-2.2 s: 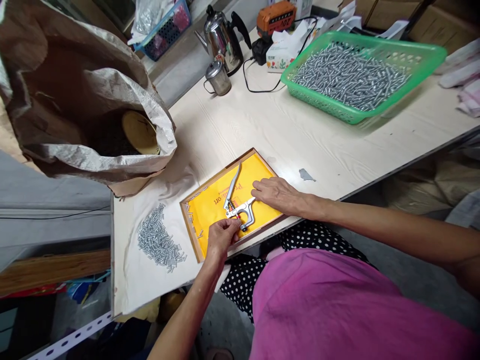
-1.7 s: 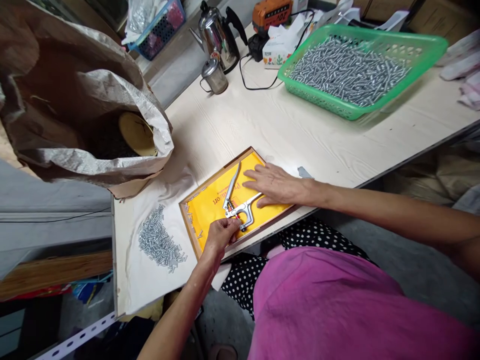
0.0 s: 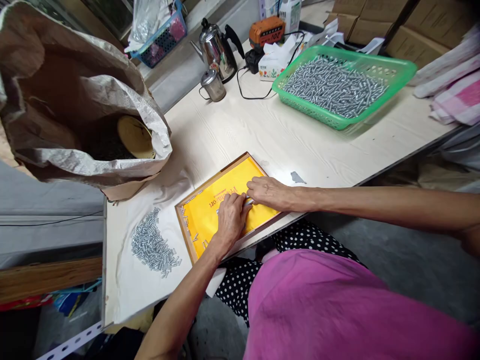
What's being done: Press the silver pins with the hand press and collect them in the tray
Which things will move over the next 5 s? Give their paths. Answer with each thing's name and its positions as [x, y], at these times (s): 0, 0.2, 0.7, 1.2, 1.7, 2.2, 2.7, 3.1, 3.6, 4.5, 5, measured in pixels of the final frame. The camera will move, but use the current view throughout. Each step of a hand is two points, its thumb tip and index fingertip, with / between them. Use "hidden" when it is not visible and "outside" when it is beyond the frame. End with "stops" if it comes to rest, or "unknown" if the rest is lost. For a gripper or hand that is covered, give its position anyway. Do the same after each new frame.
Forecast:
silver hand press pliers: [245, 204] [244, 203] [231, 209] [232, 214] [231, 213] [233, 210] stops
small silver pin: hidden hidden hidden hidden [186, 229] [220, 224] [212, 233] [220, 220] [230, 222] stops
left hand: [249, 204]/[248, 198] [249, 203]/[247, 198] [240, 219]/[243, 216] [164, 245]/[168, 244] [185, 232]/[186, 233] [222, 224]/[221, 226] [212, 233]/[213, 234] [220, 225]/[223, 223] [234, 219]/[230, 226] [240, 218]/[232, 231] [240, 218]/[231, 232]
right hand: [252, 198]/[252, 197] [251, 197]/[251, 196] [241, 183]/[247, 184] [242, 182]/[246, 185] [242, 186]/[244, 184] [252, 198]/[253, 204] [256, 194]/[257, 200] [253, 199]/[252, 203] [253, 199]/[252, 204] [253, 200]/[252, 204] [249, 201]/[233, 183]

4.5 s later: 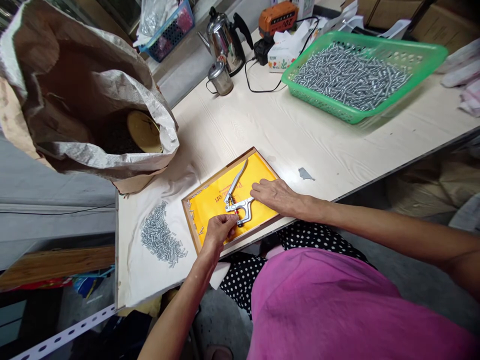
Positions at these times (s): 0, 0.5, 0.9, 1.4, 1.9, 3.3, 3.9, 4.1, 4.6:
silver hand press pliers: [239, 204] [240, 202] [239, 202] [245, 204] [247, 201] [231, 211] [232, 198] [237, 184] [238, 203]
small silver pin: hidden hidden hidden hidden hidden hidden [213, 223] [237, 226] [227, 218]
left hand: [245, 213]/[237, 225] [245, 213]/[236, 226] [243, 213]/[236, 227] [249, 207]/[244, 187] [248, 207]/[246, 197] [171, 239]/[177, 241] [211, 222]/[213, 224] [230, 225]/[232, 229] [225, 220]/[230, 222]
right hand: [259, 196]/[257, 199] [254, 197]/[239, 178] [255, 198]/[247, 179] [257, 207]/[251, 188] [255, 201]/[254, 192] [245, 203]/[250, 199] [250, 190]/[254, 194] [258, 179]/[262, 184] [256, 198]/[258, 201]

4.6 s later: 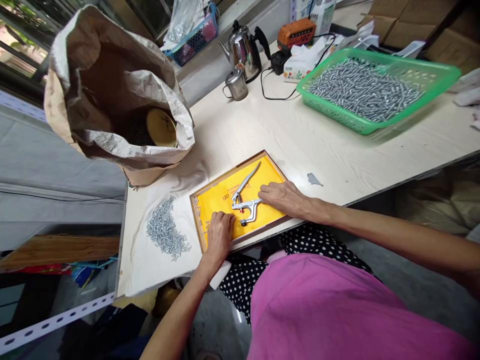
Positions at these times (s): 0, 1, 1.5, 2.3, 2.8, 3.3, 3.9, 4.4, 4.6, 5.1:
silver hand press pliers: [245, 202] [247, 202] [247, 202] [247, 201] [257, 199] [255, 202] [240, 199] [233, 209] [232, 210] [237, 202]
small silver pin: [233, 216] [243, 215] [244, 215] hidden hidden hidden hidden hidden hidden hidden
left hand: [232, 218]/[235, 220] [248, 212]/[242, 221] [248, 212]/[242, 222] [242, 204]/[242, 202] [261, 202]/[260, 181] [259, 202]/[256, 200] [242, 206]/[244, 205] [169, 214]/[171, 213] [171, 212]/[173, 212] [171, 208]/[172, 209]
right hand: [263, 198]/[265, 202] [265, 198]/[263, 201] [263, 201]/[247, 177] [262, 200]/[258, 188] [269, 202]/[266, 185] [263, 195]/[265, 192] [255, 201]/[255, 202] [248, 208]/[250, 205] [246, 208]/[249, 208] [254, 200]/[257, 203]

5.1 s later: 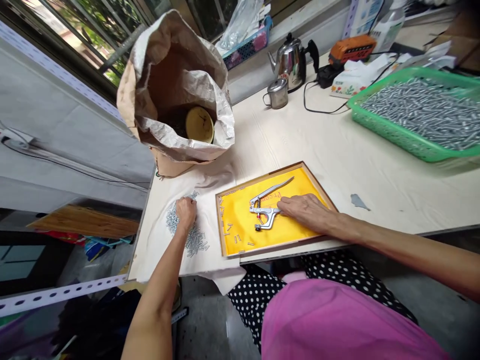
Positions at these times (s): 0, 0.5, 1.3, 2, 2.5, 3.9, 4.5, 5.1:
silver hand press pliers: [265, 208] [270, 204] [271, 201] [273, 202] [271, 204] [272, 204] [271, 204] [285, 206]
small silver pin: hidden hidden [255, 207] [258, 214] [266, 212] [269, 215] [266, 215] hidden
left hand: [194, 201]/[194, 202] [192, 203]/[195, 204] [260, 210]/[251, 208] [264, 216]/[256, 212] [272, 211]/[263, 219] [280, 216]/[264, 220] [272, 214]/[264, 220] [294, 206]/[293, 189]
right hand: [284, 209]/[287, 213] [296, 203]/[294, 209] [262, 206]/[267, 207] [265, 206]/[270, 212] [291, 206]/[290, 203] [294, 212]/[281, 179] [291, 206]/[290, 188] [298, 208]/[298, 191]

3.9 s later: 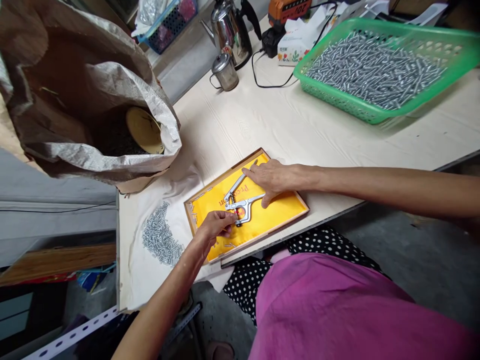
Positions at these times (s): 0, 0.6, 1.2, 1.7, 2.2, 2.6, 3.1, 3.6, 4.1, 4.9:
silver hand press pliers: [240, 202] [240, 202] [252, 201] [249, 207] [239, 215] [225, 220] [245, 210] [250, 211] [243, 210] [243, 210]
left hand: [247, 215]/[234, 222] [241, 213]/[235, 221] [260, 200]/[256, 182] [256, 201]/[255, 201] [231, 194]/[235, 187] [214, 192]/[222, 181] [241, 181]/[245, 177] [249, 188]/[249, 194] [242, 219]/[238, 229] [249, 225]/[240, 237]
right hand: [262, 205]/[244, 173] [258, 200]/[255, 181] [264, 201]/[262, 183] [257, 194]/[258, 193] [257, 204]/[257, 204] [248, 211]/[250, 212] [257, 176]/[256, 181] [241, 176]/[231, 193] [264, 205]/[264, 201] [265, 201]/[266, 204]

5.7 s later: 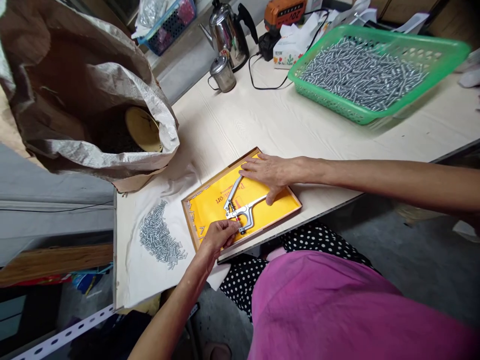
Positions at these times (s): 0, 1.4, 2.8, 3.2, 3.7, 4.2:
silver hand press pliers: [240, 208] [241, 212] [233, 215] stops
left hand: [245, 222]/[238, 233] [247, 202]/[242, 188] [197, 242]/[202, 243] [160, 215]/[160, 208] [179, 243]/[179, 232] [162, 219]/[168, 218]
right hand: [260, 198]/[240, 177] [251, 206]/[245, 190] [259, 197]/[259, 202] [257, 199]/[260, 203] stops

